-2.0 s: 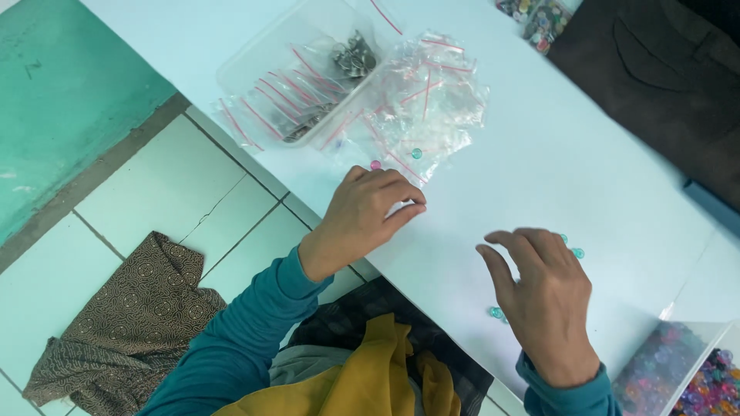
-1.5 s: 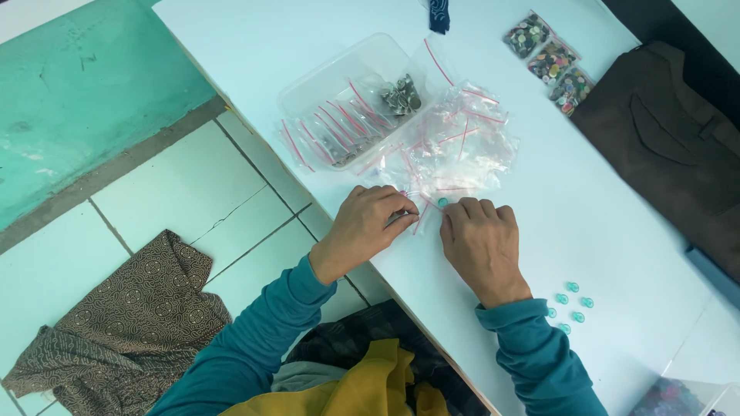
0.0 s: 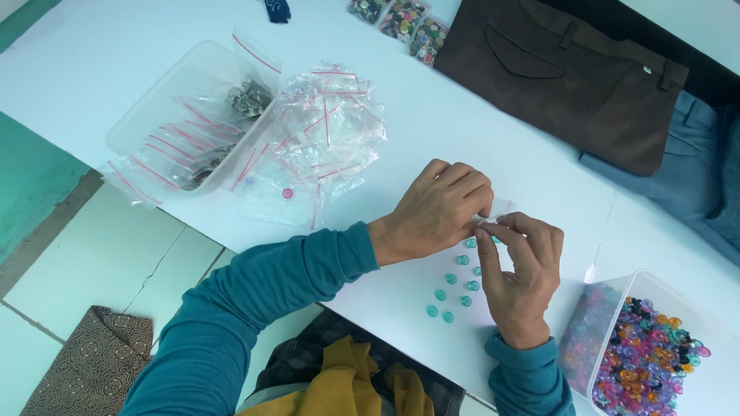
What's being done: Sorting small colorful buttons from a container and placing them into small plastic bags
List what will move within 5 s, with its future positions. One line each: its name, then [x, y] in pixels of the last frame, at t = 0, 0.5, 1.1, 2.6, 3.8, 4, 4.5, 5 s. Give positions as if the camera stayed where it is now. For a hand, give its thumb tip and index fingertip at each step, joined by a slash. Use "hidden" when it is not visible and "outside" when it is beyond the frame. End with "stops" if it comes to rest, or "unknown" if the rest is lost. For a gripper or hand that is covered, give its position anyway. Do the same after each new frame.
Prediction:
small clear zip bag with red seal: [493, 215] [474, 215] [466, 168] [475, 213] [478, 220] [479, 215] [479, 220] [481, 235]
teal button: [462, 260] [462, 260] [462, 260] [462, 260] [462, 260] [462, 260] [462, 260] [505, 236]
left hand: [479, 222]/[479, 212] [479, 239]/[502, 197] [474, 189]/[483, 143] [484, 237]/[501, 197] [487, 243]/[506, 205] [487, 239]/[501, 203] [487, 242]/[501, 208] [489, 260]/[509, 222]
right hand: [482, 229]/[486, 225] [477, 237]/[475, 228] [407, 235]/[399, 222] [517, 218]/[516, 208] [501, 225]/[504, 218] [516, 233]/[514, 227] [481, 268]/[473, 256] [500, 241]/[507, 228]

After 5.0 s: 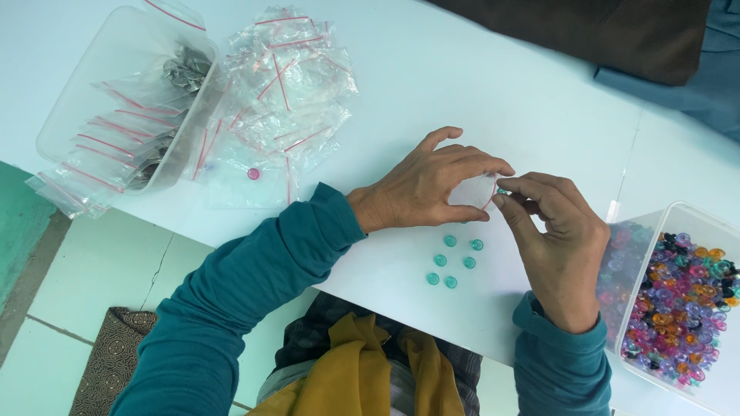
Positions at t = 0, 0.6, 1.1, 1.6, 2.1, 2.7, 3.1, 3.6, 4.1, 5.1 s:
small clear zip bag with red seal: [476, 192] [462, 147] [468, 170] [475, 195] [471, 183] [469, 182] [470, 195] [471, 198] [472, 202] [479, 207]
teal button: [450, 240] hidden hidden [497, 215] hidden hidden hidden hidden hidden hidden
teal button: [476, 244] [476, 244] [476, 244] [476, 244] [476, 244] [476, 244] [480, 241] [484, 237] [494, 205] hidden
left hand: [490, 219]/[509, 172] [476, 174]/[487, 124] [475, 195]/[493, 151] [489, 224]/[512, 173] [480, 212]/[502, 163] [478, 206]/[498, 161] [477, 222]/[500, 173] [477, 224]/[502, 177] [486, 233]/[514, 175] [482, 238]/[514, 183]
right hand: [498, 197]/[505, 181] [444, 249]/[441, 223] [457, 234]/[449, 222] [500, 201]/[503, 191] [560, 185]/[568, 160] [481, 236]/[485, 212] [483, 235]/[479, 224] [480, 242]/[479, 225] [494, 210]/[498, 197] [453, 285]/[450, 279]

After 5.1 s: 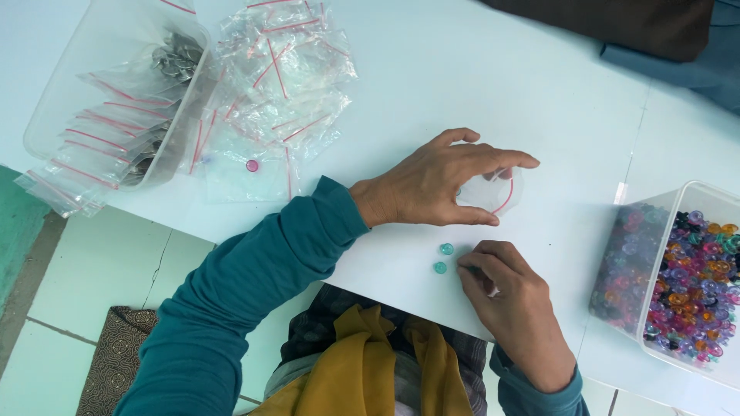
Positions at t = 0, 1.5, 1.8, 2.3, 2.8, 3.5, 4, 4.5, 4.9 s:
small clear zip bag with red seal: [490, 192] [486, 171] [483, 161] [535, 115] [509, 127] [517, 125] [513, 133] stops
teal button: [439, 267] [515, 210] hidden hidden hidden hidden hidden hidden hidden
left hand: [494, 224]/[528, 165] [494, 208]/[525, 139] [501, 199]/[521, 124] [552, 138]/[538, 51] [485, 153]/[495, 107] [490, 155]/[500, 119] [489, 160]/[496, 124] [485, 142]/[484, 142] [492, 144]/[485, 148]
right hand: [464, 273]/[461, 267] [509, 213]/[513, 199] [538, 164]/[538, 143] [511, 140]/[514, 133] [497, 149]/[516, 117] [495, 164]/[514, 136] [507, 149]/[505, 146] [506, 142]/[502, 152] [509, 148]/[504, 157]

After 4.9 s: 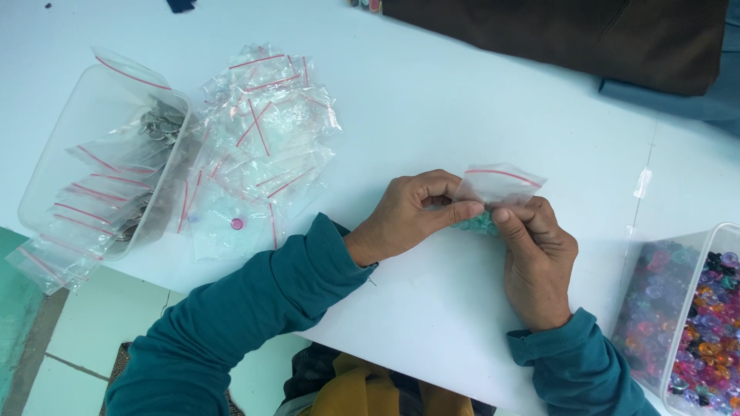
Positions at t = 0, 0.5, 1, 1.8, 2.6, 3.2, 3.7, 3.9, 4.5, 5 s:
small clear zip bag with red seal: [497, 195] [500, 206] [501, 204] [505, 210] [506, 210] [493, 223] [488, 229] [485, 230] [486, 215] [489, 228]
left hand: [477, 210]/[472, 212] [485, 221]/[480, 224] [482, 228]/[479, 227] [481, 228]/[476, 230] [481, 228]/[479, 223] [483, 223]/[484, 215] [474, 219]/[477, 210] [477, 223]/[478, 216] [471, 197]/[468, 193] [479, 216]/[475, 213]
right hand: [499, 210]/[494, 218] [505, 204]/[496, 215] [515, 202]/[512, 210] [515, 200]/[514, 203] [509, 206]/[508, 211] [518, 212]/[512, 206] [512, 217]/[509, 213] [504, 218]/[501, 219] [517, 204]/[520, 205] [461, 233]/[472, 239]

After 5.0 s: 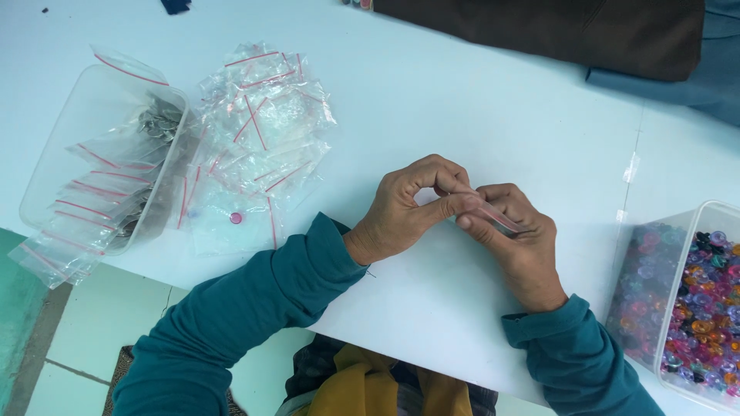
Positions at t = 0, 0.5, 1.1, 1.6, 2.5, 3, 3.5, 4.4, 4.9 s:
small clear zip bag with red seal: [483, 213] [460, 216] [426, 203] [236, 209] [72, 112] [111, 116] [124, 120] [126, 128] [126, 128]
left hand: [474, 201]/[469, 198] [459, 182]/[458, 180] [387, 186]/[396, 143] [104, 201]/[139, 170] [83, 198]/[119, 186] [93, 181]/[110, 149] [106, 164]/[130, 155] [475, 238]/[503, 192] [669, 306]/[699, 269]
right hand: [456, 219]/[468, 225] [442, 228]/[447, 226] [438, 201]/[438, 194] [234, 199]/[238, 190] [55, 89]/[45, 79] [129, 80]/[112, 63] [106, 82]/[101, 56] [612, 186]/[617, 126] [733, 397]/outside

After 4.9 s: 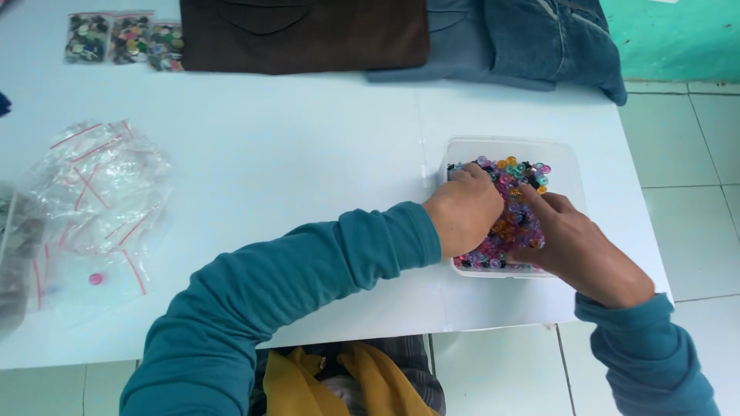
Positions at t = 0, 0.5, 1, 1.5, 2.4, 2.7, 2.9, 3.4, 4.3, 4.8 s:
pink button: hidden hidden hidden hidden hidden hidden hidden [409, 198] [332, 205] [296, 207]
pink button: hidden hidden hidden hidden hidden hidden hidden [445, 204] [354, 205] [315, 205]
left hand: [475, 215]/[482, 182] [490, 190]/[486, 189] [472, 217]/[490, 181] [487, 182]/[485, 179] [468, 203]/[472, 211] [464, 205]/[471, 215] [475, 205]/[475, 212] [410, 198]/[405, 199] [307, 202]/[307, 194] [472, 218]/[469, 215]
right hand: [510, 258]/[516, 184] [511, 214]/[519, 167] [512, 254]/[511, 189] [540, 194]/[520, 155] [506, 219]/[501, 204] [499, 220]/[497, 208] [504, 218]/[501, 206] [450, 213]/[447, 195] [326, 209]/[320, 197] [493, 232]/[492, 221]

